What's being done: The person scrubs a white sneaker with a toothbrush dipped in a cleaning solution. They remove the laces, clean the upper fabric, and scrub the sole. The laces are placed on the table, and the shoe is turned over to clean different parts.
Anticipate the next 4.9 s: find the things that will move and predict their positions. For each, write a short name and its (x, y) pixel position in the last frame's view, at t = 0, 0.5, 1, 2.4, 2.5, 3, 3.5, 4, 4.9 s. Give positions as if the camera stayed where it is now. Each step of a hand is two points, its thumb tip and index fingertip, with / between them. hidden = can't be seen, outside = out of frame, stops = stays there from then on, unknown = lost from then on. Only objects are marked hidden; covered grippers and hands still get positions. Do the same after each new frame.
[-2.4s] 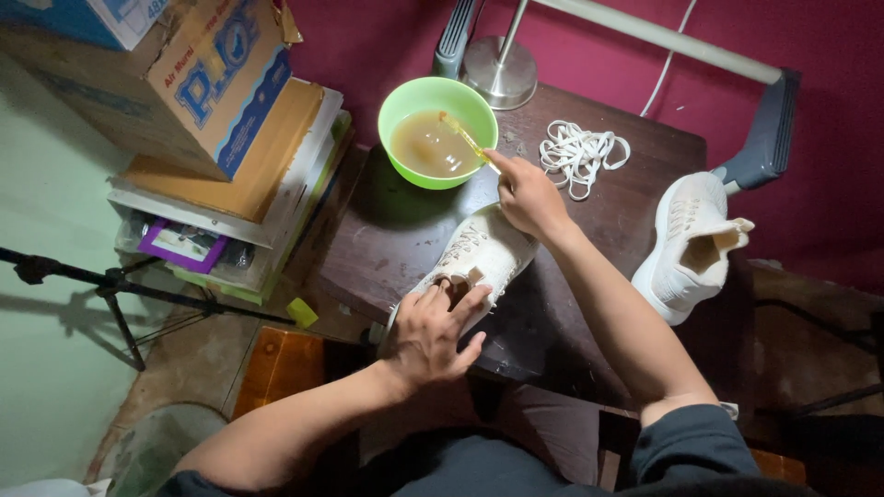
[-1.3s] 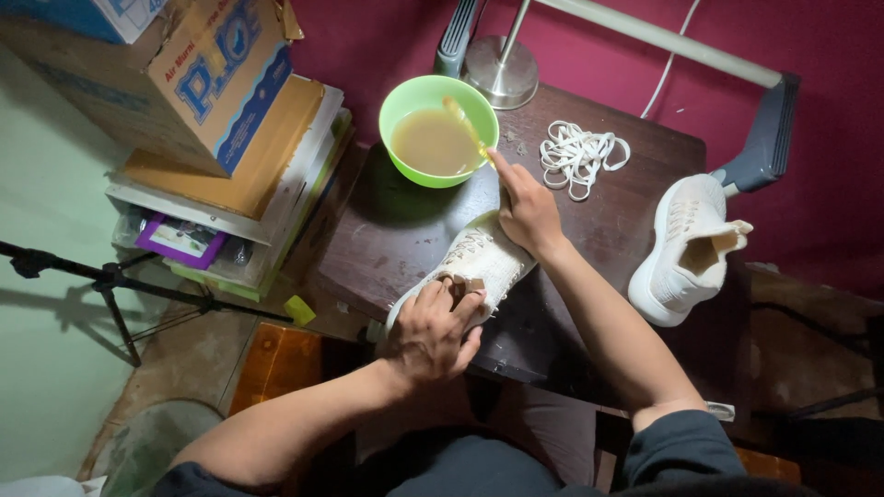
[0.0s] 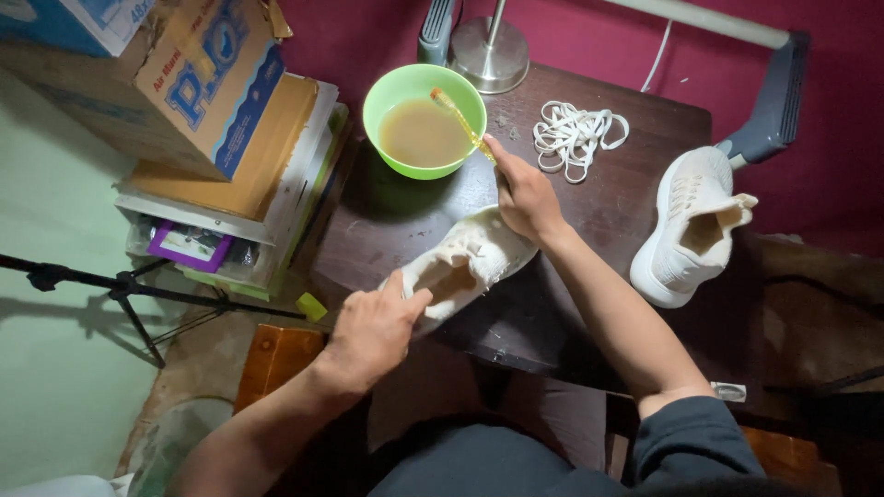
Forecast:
white knit sneaker: (460, 268) (464, 261) (467, 252) (409, 340) (416, 347) (400, 347) (403, 350) (405, 346) (423, 360)
yellow toothbrush with orange tip: (466, 127) (528, 188) (544, 180) (487, 293) (455, 305) (453, 252) (451, 265) (458, 285) (477, 275)
left hand: (410, 318)/(417, 309) (394, 316)/(395, 297) (428, 254)/(404, 252) (366, 249)/(398, 256) (385, 249)/(421, 265) (386, 249)/(412, 261) (390, 254)/(422, 262) (380, 247)/(422, 253) (396, 257)/(432, 271)
right hand: (501, 171)/(488, 137) (538, 252)/(544, 215) (550, 246)/(557, 210) (506, 339)/(496, 297) (479, 343)/(464, 308) (490, 306)/(467, 261) (491, 321)/(468, 276) (499, 336)/(477, 302) (458, 329)/(495, 260)

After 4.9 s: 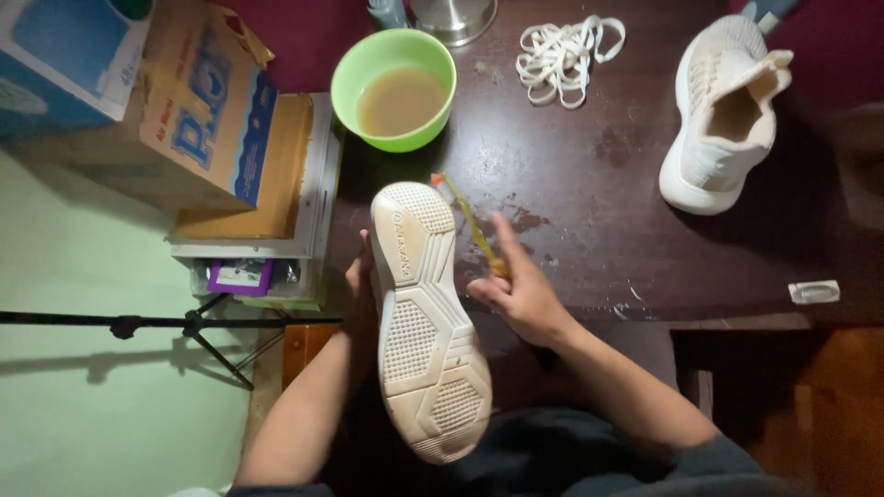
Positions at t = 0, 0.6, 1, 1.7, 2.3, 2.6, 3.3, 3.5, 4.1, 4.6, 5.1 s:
white knit sneaker: (427, 320) (445, 310) (387, 313) (368, 271) (360, 270) (359, 268) (360, 264) (360, 258) (343, 274) (299, 268) (304, 275)
yellow toothbrush with orange tip: (471, 225) (475, 270) (422, 227) (470, 274) (492, 258) (491, 264) (488, 277) (476, 276) (533, 247) (445, 300) (439, 280)
left hand: (374, 224)/(415, 230) (387, 246)/(344, 241) (301, 207)/(337, 193) (264, 231)/(279, 237) (243, 239)/(259, 218) (240, 238)/(257, 217) (240, 241)/(249, 212) (241, 244)/(248, 214) (242, 261)/(238, 232) (208, 259)/(206, 231) (216, 254)/(212, 225)
right hand: (460, 283)/(490, 207) (441, 298)/(453, 216) (442, 251)/(430, 221) (514, 324)/(481, 284) (532, 316)/(507, 272) (523, 310)/(509, 268) (515, 319)/(503, 289) (511, 325)/(496, 291) (560, 295)/(548, 264) (487, 361)/(473, 298) (474, 338)/(457, 296)

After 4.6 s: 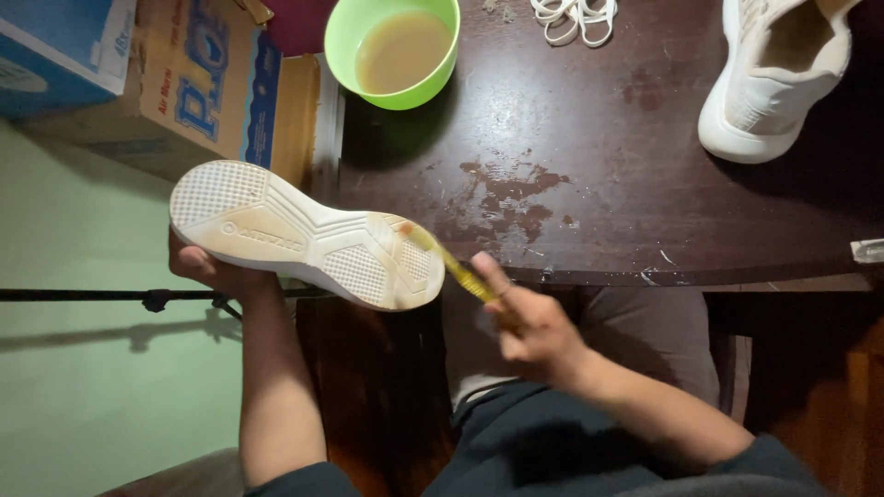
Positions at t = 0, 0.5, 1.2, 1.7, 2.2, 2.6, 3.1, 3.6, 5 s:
white knit sneaker: (307, 237) (314, 245) (342, 231) (338, 226) (337, 230) (336, 233) (335, 233) (330, 239) (333, 229)
yellow toothbrush with orange tip: (453, 266) (447, 245) (462, 248) (458, 282) (450, 306) (476, 244) (419, 241) (332, 215) (316, 231)
left hand: (214, 232)/(211, 203) (222, 226)/(217, 197) (243, 219)/(235, 190) (237, 246)/(252, 190) (235, 244)/(248, 193) (232, 248)/(244, 191) (228, 241)/(255, 197) (230, 245)/(253, 192) (233, 229)/(238, 188)
right hand: (499, 328)/(482, 263) (486, 305)/(466, 262) (506, 308)/(478, 268) (518, 327)/(477, 298) (504, 341)/(474, 320) (527, 299)/(494, 261) (468, 301)/(441, 252) (407, 248)/(367, 224) (392, 286)/(350, 249)

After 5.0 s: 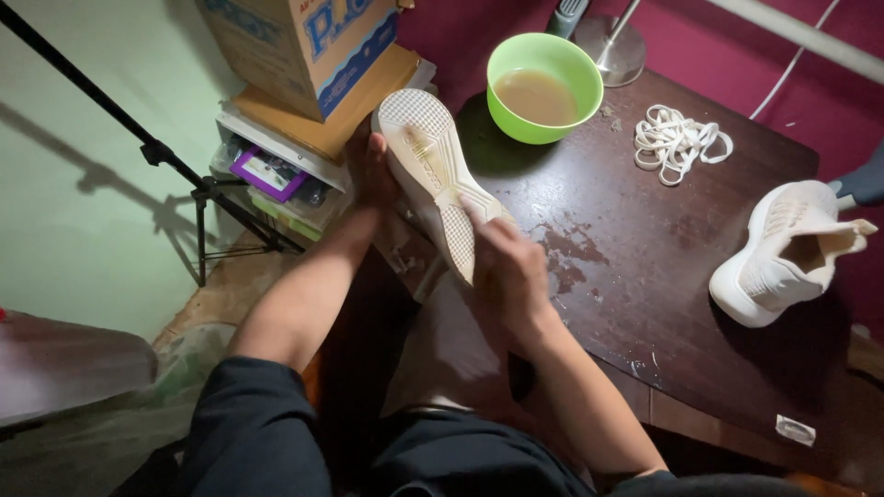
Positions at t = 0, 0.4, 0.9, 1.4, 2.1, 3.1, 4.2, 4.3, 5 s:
yellow toothbrush with orange tip: (443, 173) (484, 176) (479, 259) (516, 275) (507, 305) (557, 275) (486, 308) (535, 278) (572, 274)
left hand: (375, 128)/(384, 103) (361, 123)/(387, 101) (366, 121)/(388, 111) (363, 130)/(389, 122) (362, 132)/(379, 123) (358, 133)/(377, 127) (364, 126)/(376, 129) (363, 124)/(376, 127) (363, 126)/(373, 122)
right hand: (466, 254)/(466, 202) (502, 239)/(499, 207) (511, 315)/(495, 285) (539, 321)/(522, 324) (495, 373)/(520, 330) (561, 332)/(561, 302) (513, 364)/(502, 331) (537, 342)/(542, 302) (571, 335)/(574, 296)

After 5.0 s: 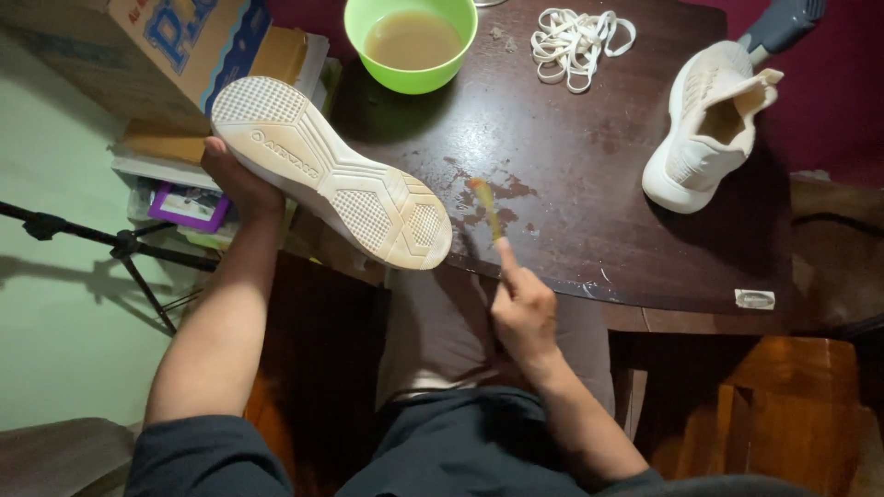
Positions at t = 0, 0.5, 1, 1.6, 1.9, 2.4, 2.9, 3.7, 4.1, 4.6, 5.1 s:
yellow toothbrush with orange tip: (493, 221) (427, 270) (456, 213) (458, 259) (482, 274) (464, 295) (472, 270) (408, 239) (440, 228) (447, 228) (429, 275)
left hand: (213, 136)/(233, 126) (212, 135)/(230, 123) (211, 138)/(225, 126) (211, 131)/(236, 123) (208, 140)/(258, 129) (204, 143)/(252, 129) (207, 145)/(251, 130) (221, 156)/(248, 124) (226, 168)/(249, 123) (234, 173)/(249, 119) (248, 187)/(252, 116)
right hand: (511, 282)/(499, 243) (466, 324)/(443, 285) (482, 279)/(469, 238) (490, 312)/(468, 280) (506, 329)/(497, 298) (503, 358)/(479, 317) (501, 327)/(484, 290) (447, 305)/(426, 272) (466, 285)/(450, 249) (470, 288)/(457, 249) (446, 337)/(451, 298)

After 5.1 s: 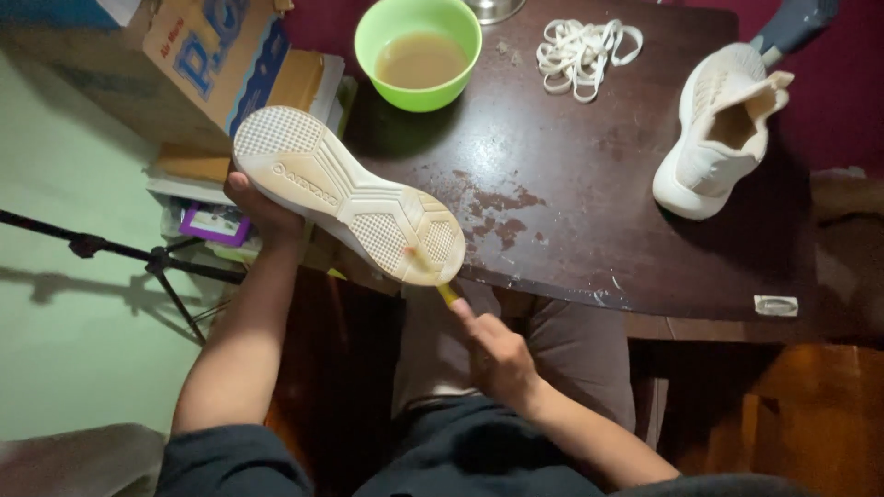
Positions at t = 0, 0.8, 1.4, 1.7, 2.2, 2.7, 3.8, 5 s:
white knit sneaker: (347, 196) (350, 209) (355, 218) (366, 268) (435, 267) (444, 277) (445, 279) (426, 209)
yellow toothbrush with orange tip: (441, 283) (450, 235) (558, 223) (562, 244) (569, 259) (521, 264) (549, 271) (552, 226)
left hand: (267, 206)/(271, 139) (281, 236)/(272, 140) (277, 275)/(260, 116) (322, 360)/(312, 237) (391, 329)/(417, 344) (389, 343)/(407, 343) (402, 341)/(403, 349) (342, 166)/(323, 172)
right hand: (459, 343)/(462, 306) (484, 312)/(453, 285) (566, 290)/(567, 248) (575, 306)/(572, 264) (588, 330)/(588, 290) (542, 325)/(539, 289) (571, 339)/(571, 301) (567, 293)/(564, 253)

